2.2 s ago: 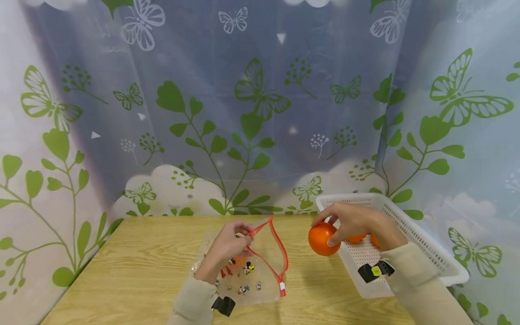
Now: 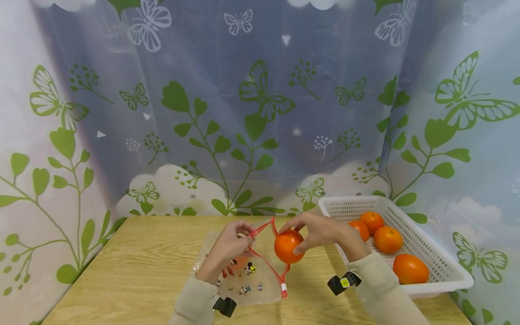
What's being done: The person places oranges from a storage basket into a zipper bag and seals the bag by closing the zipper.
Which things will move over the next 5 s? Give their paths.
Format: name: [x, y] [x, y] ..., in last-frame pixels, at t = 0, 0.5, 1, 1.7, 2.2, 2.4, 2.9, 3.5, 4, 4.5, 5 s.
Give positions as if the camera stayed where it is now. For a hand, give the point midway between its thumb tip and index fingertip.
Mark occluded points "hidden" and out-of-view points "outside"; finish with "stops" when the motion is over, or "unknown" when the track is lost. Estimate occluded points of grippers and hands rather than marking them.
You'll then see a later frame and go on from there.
orange: [289, 246] [282, 250] [278, 254] [277, 256] [257, 267] [252, 266] [245, 267] stops
right hand: [286, 239] [280, 242] [275, 248] [274, 250] [276, 245] [280, 240] [295, 232] [312, 231] [330, 230] [347, 229] [367, 237]

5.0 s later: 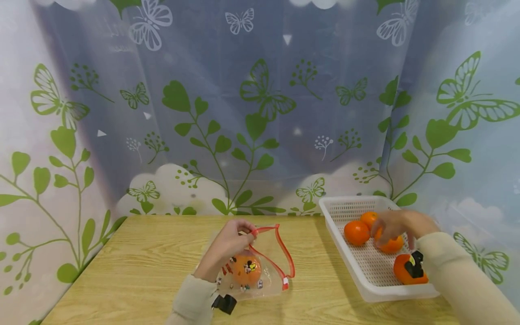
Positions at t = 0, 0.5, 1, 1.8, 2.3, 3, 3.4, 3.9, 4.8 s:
orange: [409, 270] [409, 270] [407, 268] [388, 249] [378, 240] [367, 235] [361, 234] [352, 233] [329, 236]
right hand: [368, 237] [384, 245] [389, 253] [375, 235] [366, 228] [356, 223] [352, 223] [341, 222] [320, 226]

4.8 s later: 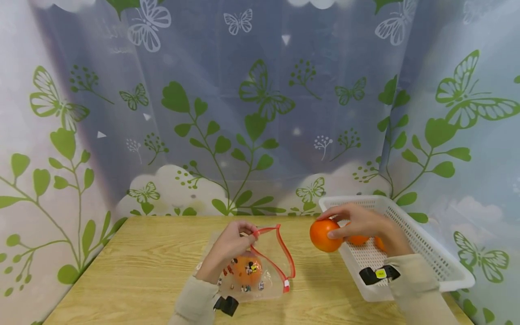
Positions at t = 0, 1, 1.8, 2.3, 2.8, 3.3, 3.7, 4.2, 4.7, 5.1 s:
clear zipper bag with red zip and cartoon print: [250, 266] [251, 266] [251, 265] [250, 266] [250, 264] [249, 261] [248, 255] stops
orange: [247, 270] [247, 270] [247, 270] [247, 270] [247, 270] [243, 268] [232, 264] [228, 264] [226, 268] [225, 271]
orange: [327, 236] [309, 240] [294, 248] [286, 254] [284, 257] [271, 266] [262, 260] [256, 260] stops
left hand: [259, 232] [259, 232] [259, 232] [259, 231] [258, 230] [255, 226] [248, 219] [246, 216] [249, 219] [251, 221]
right hand: [320, 226] [304, 229] [289, 237] [281, 242] [278, 245] [284, 239] [289, 236] [306, 225] [324, 220] [333, 219]

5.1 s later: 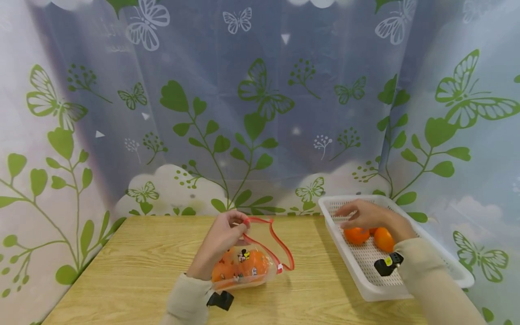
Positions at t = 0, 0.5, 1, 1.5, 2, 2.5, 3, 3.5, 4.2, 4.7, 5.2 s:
orange: [356, 234] [356, 234] [356, 232] [355, 231] [356, 231] [356, 233] [356, 237] [357, 239] [358, 237] [357, 230] [350, 225]
left hand: [250, 221] [253, 224] [257, 227] stops
right hand: [333, 218] [340, 222] [343, 224] [344, 225] [345, 226] [347, 226] [346, 230] [346, 231] [347, 230] [347, 224] [339, 220]

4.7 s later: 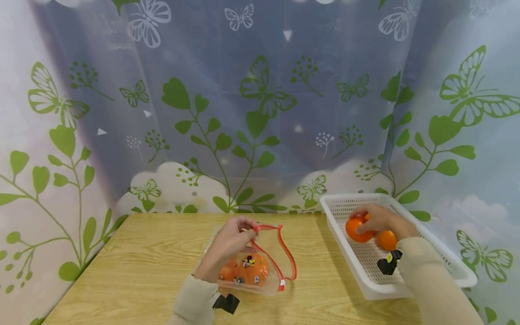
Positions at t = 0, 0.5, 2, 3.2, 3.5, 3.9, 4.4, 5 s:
orange: [359, 228] [352, 223] [334, 219] [319, 227] [314, 230] [306, 234] [294, 240] [288, 248]
right hand: [349, 223] [341, 218] [326, 214] [313, 221] [309, 223] [302, 229] [289, 235] [285, 243]

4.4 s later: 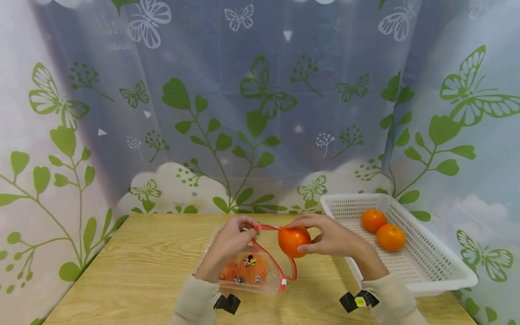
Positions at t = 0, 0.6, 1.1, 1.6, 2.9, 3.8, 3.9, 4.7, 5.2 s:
orange: [294, 240] [288, 248] [285, 249] [277, 264] [264, 262] [264, 269] stops
left hand: [259, 227] [259, 225] [257, 222] [255, 219] [252, 216] [259, 224] stops
right hand: [290, 235] [285, 243] [282, 244] [279, 244] [308, 228] [323, 220] [326, 219] [349, 225] [361, 225]

